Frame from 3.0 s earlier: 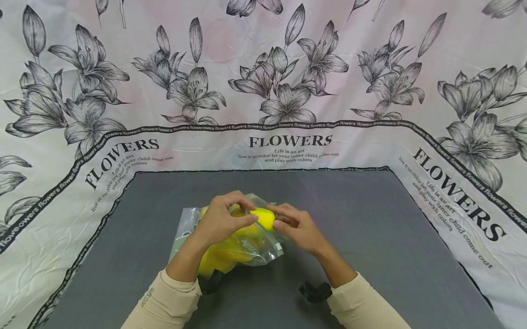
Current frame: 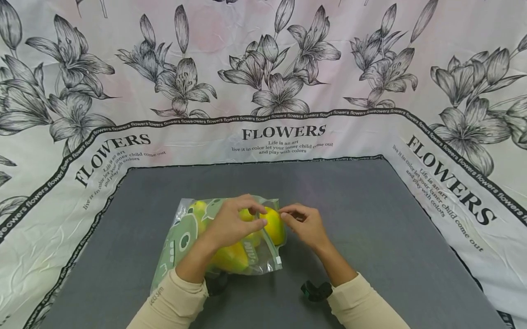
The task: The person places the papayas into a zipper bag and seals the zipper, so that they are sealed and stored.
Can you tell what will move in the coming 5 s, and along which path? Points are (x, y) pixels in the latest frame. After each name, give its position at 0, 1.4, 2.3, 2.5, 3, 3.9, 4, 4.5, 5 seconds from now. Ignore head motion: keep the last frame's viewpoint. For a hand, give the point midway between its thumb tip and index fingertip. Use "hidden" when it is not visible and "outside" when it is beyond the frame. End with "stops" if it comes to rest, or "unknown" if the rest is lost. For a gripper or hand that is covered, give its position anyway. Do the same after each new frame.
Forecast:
yellow papaya: (273, 226) (274, 236) (267, 241) (265, 239) stops
left hand: (271, 218) (280, 230) (283, 234) (284, 231) (280, 230) (281, 234) (279, 234) (274, 250) (275, 275)
right hand: (285, 213) (285, 219) (280, 231) (282, 231) (285, 230) (290, 235) (291, 235) (292, 241) (292, 249)

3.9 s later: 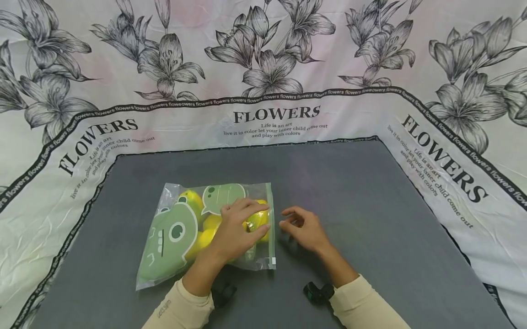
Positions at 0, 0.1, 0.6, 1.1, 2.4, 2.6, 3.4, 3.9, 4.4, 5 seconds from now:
left hand: (274, 217) (272, 217) (267, 233) (269, 257) stops
right hand: (284, 218) (285, 218) (285, 224) (285, 231) (281, 245) (280, 249) (277, 252) (273, 259) (272, 258) (273, 242)

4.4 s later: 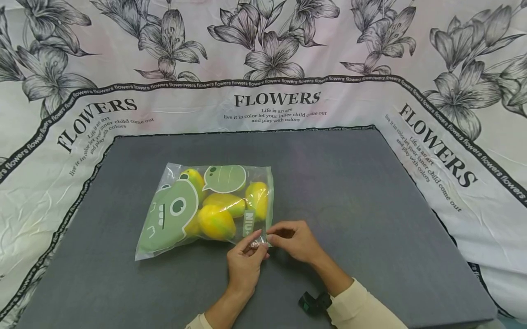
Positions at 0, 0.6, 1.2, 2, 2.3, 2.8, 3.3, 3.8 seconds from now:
clear zipper bag with green cartoon print: (207, 207) (211, 208) (213, 207) (213, 206) (213, 206) (217, 207) stops
yellow papaya: (257, 199) (258, 195) (257, 191) (255, 187) (254, 186) (257, 189) stops
right hand: (272, 235) (272, 221) (273, 202) (272, 189) (271, 185) (275, 174) (278, 164) (277, 159)

